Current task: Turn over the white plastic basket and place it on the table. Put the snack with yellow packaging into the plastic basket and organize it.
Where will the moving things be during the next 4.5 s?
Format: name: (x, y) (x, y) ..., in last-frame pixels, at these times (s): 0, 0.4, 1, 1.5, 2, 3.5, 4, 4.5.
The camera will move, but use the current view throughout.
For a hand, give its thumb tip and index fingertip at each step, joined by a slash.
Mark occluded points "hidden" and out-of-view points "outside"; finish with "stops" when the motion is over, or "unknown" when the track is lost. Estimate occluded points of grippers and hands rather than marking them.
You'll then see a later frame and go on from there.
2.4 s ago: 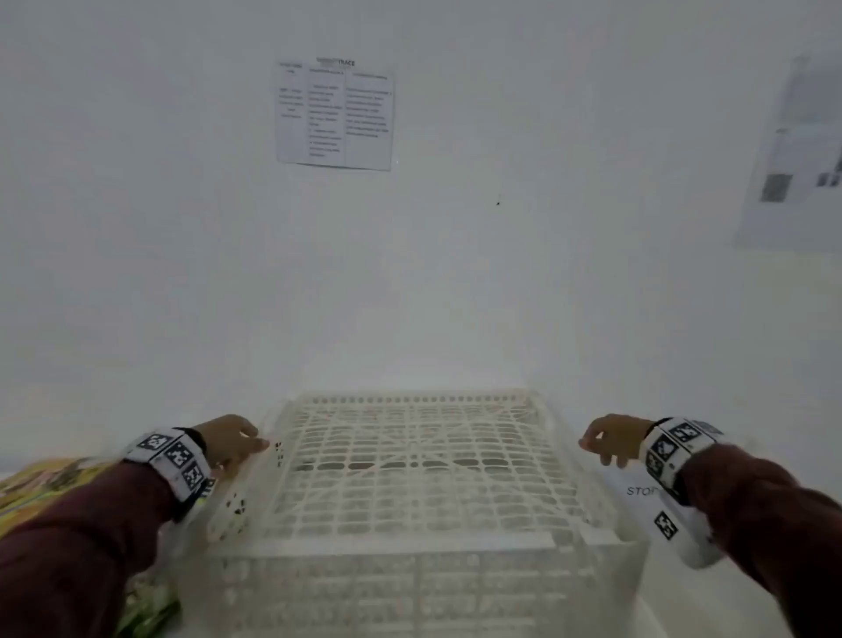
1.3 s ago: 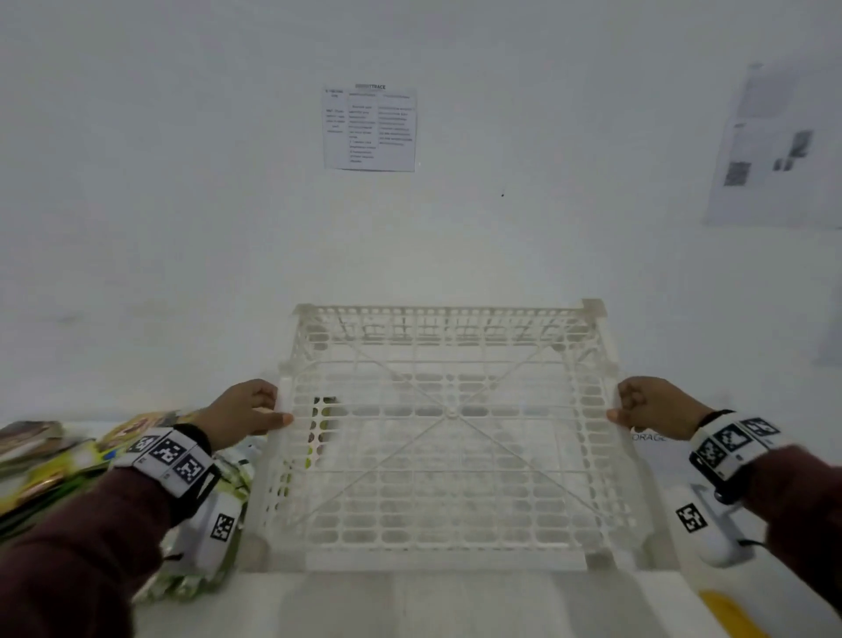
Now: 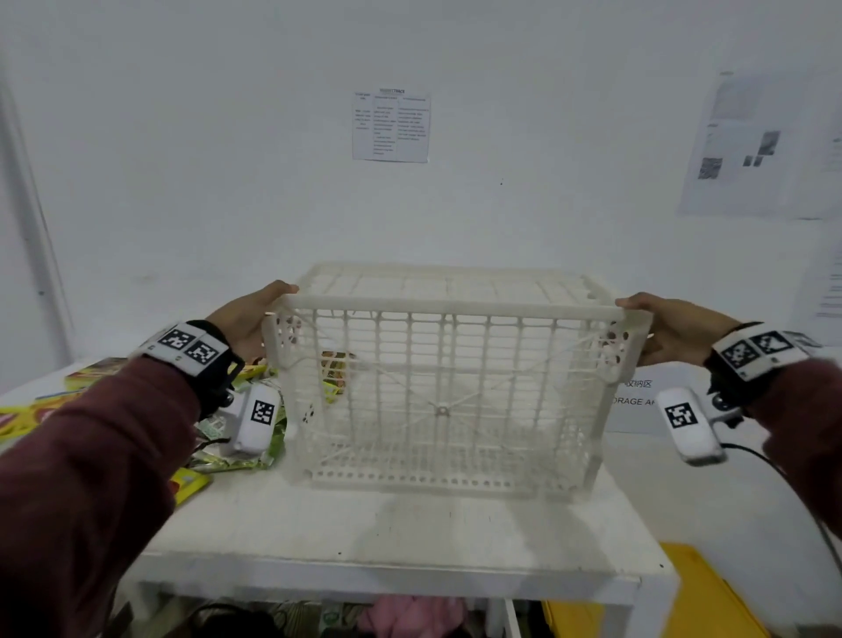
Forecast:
white plastic basket: (450, 388) (470, 341) (466, 425) (462, 435) (505, 516) stops
yellow Nabati wafer pack: hidden hidden hidden (122, 405) (122, 405) (125, 407) (78, 354) (64, 398)
yellow Nabati wafer pack with blue stripe: hidden hidden (221, 371) (221, 371) (221, 371) (222, 374) (206, 339) (156, 376)
left hand: (299, 289)/(304, 307) (326, 340)/(319, 339) (333, 460)/(318, 405) (333, 487)/(306, 442) (252, 533)/(254, 507) (134, 400)/(123, 416) (87, 344)/(82, 360) (74, 386)/(59, 404)
right hand: (620, 310)/(604, 318) (607, 357)/(609, 343) (600, 469)/(602, 416) (601, 501)/(603, 465) (539, 568)/(557, 550) (226, 369)/(247, 357) (205, 346)/(222, 336) (150, 373)/(175, 371)

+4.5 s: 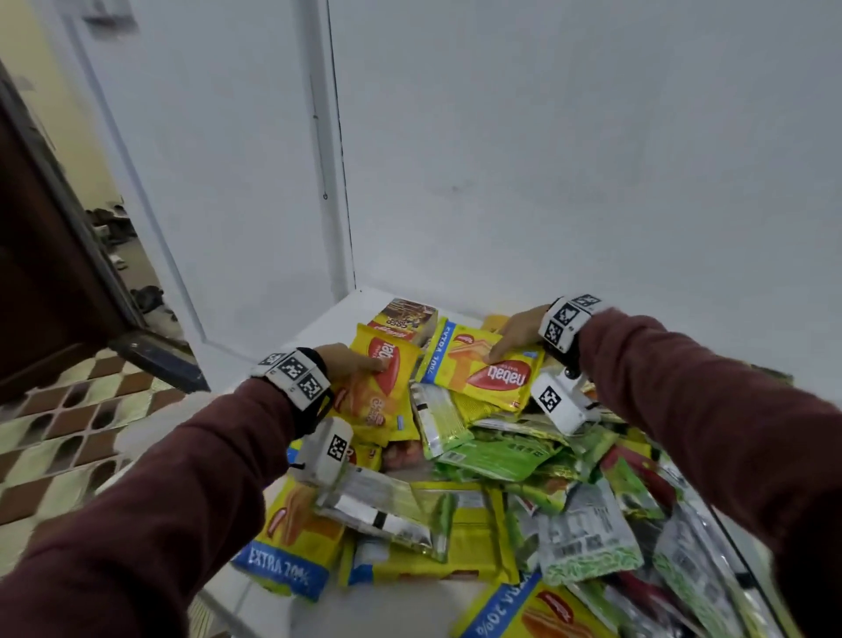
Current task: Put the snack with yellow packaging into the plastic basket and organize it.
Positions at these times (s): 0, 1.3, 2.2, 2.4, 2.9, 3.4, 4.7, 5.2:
yellow Nabati wafer pack: (379, 381) (473, 226) hidden hidden hidden outside outside outside
yellow Nabati wafer pack with blue stripe: (483, 364) (679, 275) hidden hidden outside outside hidden outside
yellow Nabati wafer pack with blue stripe: hidden (464, 317) outside outside outside outside outside outside
yellow Nabati wafer pack with blue stripe: (447, 414) (678, 376) hidden hidden outside outside outside outside
left hand: (388, 364)/(366, 377) (507, 201)/(512, 198) unknown
right hand: (481, 363)/(499, 355) (686, 296)/(686, 279) unknown

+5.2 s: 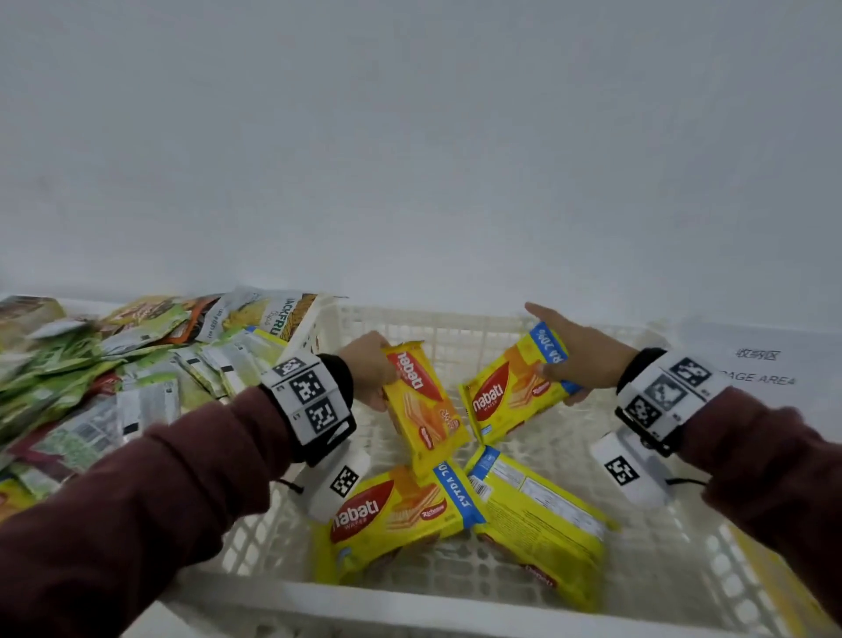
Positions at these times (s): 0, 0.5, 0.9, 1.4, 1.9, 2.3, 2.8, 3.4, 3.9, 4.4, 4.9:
yellow Nabati wafer pack: (424, 401) (442, 442) (413, 400) (402, 403) (397, 402) (396, 400) (365, 394) stops
yellow Nabati wafer pack with blue stripe: (520, 381) (530, 395) (536, 404) (530, 417) (484, 399) (462, 405) (473, 407) stops
yellow Nabati wafer pack with blue stripe: (399, 516) (399, 516) (399, 516) (399, 516) (399, 516) (399, 516) (397, 516) (417, 466) (413, 477) (411, 486) (419, 497)
yellow Nabati wafer pack with blue stripe: (539, 524) (539, 524) (539, 524) (539, 524) (539, 524) (539, 524) (534, 524) (539, 479) (533, 434) (565, 473) (546, 508)
left hand: (398, 375)/(394, 358) (396, 468)/(457, 404) (392, 439)/(407, 364) (363, 423)/(399, 370) (364, 408)/(402, 372) (365, 410)/(401, 371) (453, 477)/(435, 428) (421, 497)/(438, 389) (397, 509)/(435, 408) (399, 519)/(435, 419) (399, 529)/(410, 458)
right hand: (534, 367)/(522, 302) (559, 381)/(555, 328) (565, 393)/(568, 361) (562, 467)/(523, 391) (508, 440)/(473, 372) (486, 440)/(454, 380) (499, 485)/(492, 434) (549, 514)/(474, 419) (551, 454)/(485, 361) (562, 438)/(592, 404) (591, 528)/(512, 450)

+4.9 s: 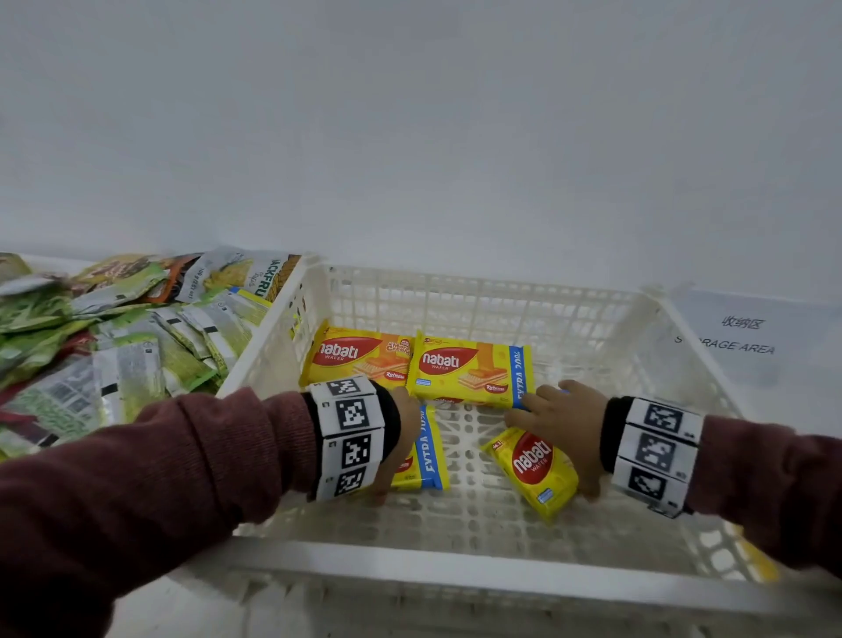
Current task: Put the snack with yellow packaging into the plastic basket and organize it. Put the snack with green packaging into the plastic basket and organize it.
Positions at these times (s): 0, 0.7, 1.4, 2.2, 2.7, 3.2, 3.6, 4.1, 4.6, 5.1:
yellow Nabati wafer pack with blue stripe: (410, 458) (398, 462) (404, 358) (396, 359) (395, 363) (403, 363) (362, 350) stops
yellow Nabati wafer pack with blue stripe: (537, 467) (457, 368) (459, 363) (467, 365) (465, 365) (477, 361) (502, 359) stops
left hand: (392, 488)/(402, 420) (384, 473)/(410, 408) (377, 385)/(401, 326) (369, 386)/(402, 315) (369, 375)/(414, 322) (377, 394)/(423, 313) (303, 232)/(311, 169) outside outside/(16, 295) outside/(12, 319)
right hand: (580, 486)/(504, 412) (452, 401)/(449, 331) (464, 402)/(455, 341) (477, 404)/(464, 336) (468, 402)/(449, 336) (480, 399)/(447, 324) (368, 359)/(363, 309) outside/(17, 293) (69, 399)/(138, 326) (115, 367)/(147, 316)

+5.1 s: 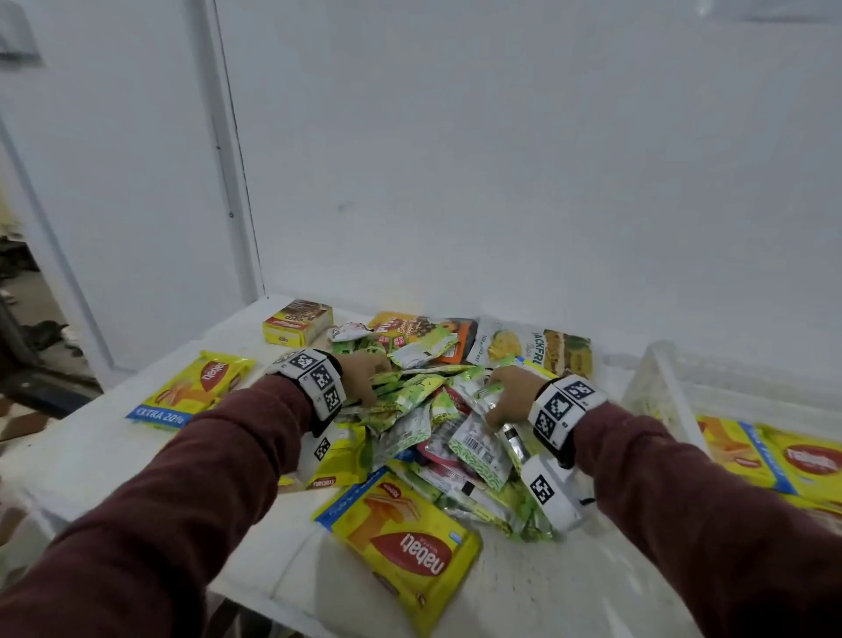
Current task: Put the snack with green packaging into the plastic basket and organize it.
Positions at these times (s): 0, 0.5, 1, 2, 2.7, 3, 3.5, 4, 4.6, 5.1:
green vegetable snack pouch: hidden hidden hidden hidden (490, 244) (753, 284) outside outside outside outside
green vegetable snack pouch: hidden hidden hidden hidden (456, 258) (768, 312) outside outside stops
bunch of green and silver snack sachets: (480, 392) (475, 374) (472, 336) (417, 362) (644, 279) outside outside outside stops
left hand: (372, 401)/(384, 367) (377, 389)/(386, 358) (372, 312)/(416, 305) (376, 376)/(397, 373) (487, 228)/(527, 205) (759, 259)/(831, 239) outside outside (808, 563)/(792, 536) (786, 569)/(777, 538)
right hand: (487, 425)/(489, 379) (479, 399)/(488, 371) (478, 344)/(485, 335) (437, 381)/(426, 361) (668, 293)/(664, 259) outside outside outside outside/(819, 601) outside/(801, 589)

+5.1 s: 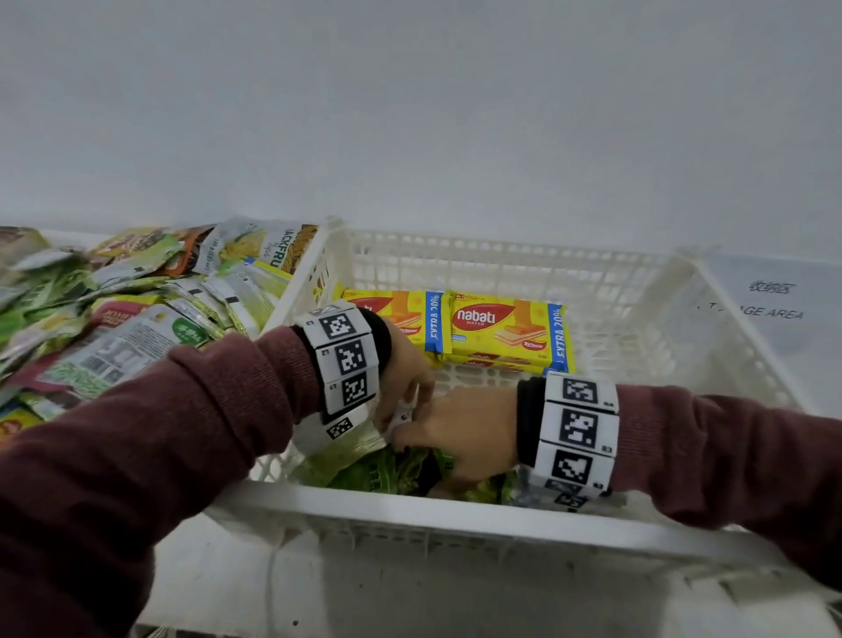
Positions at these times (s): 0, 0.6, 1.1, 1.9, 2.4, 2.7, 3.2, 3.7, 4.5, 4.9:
green vegetable snack pouch: (414, 470) (533, 295) (643, 338) (603, 348) (601, 349) (601, 349) (634, 319) (598, 364) (622, 390) hidden
green vegetable snack pouch: (368, 476) (408, 468) (411, 473) (418, 459) (448, 407) (465, 358) (467, 322) (526, 286) (640, 355) (678, 378)
left hand: (396, 419)/(425, 392) (460, 459)/(438, 419) (414, 461)/(473, 412) (419, 442)/(431, 415) (454, 378)/(452, 362) (474, 335)/(469, 322) (472, 294)/(483, 269) (522, 242)/(559, 203) (695, 322)/(675, 313) (656, 385)/(671, 331)
right hand: (417, 482)/(386, 435) (574, 240)/(558, 252) (676, 292)/(655, 296) (605, 345)/(621, 334) (600, 364)/(620, 317) (615, 318)/(635, 294) (659, 269)/(656, 266) (618, 357)/(621, 333) (710, 338)/(718, 306) (706, 332)/(711, 287)

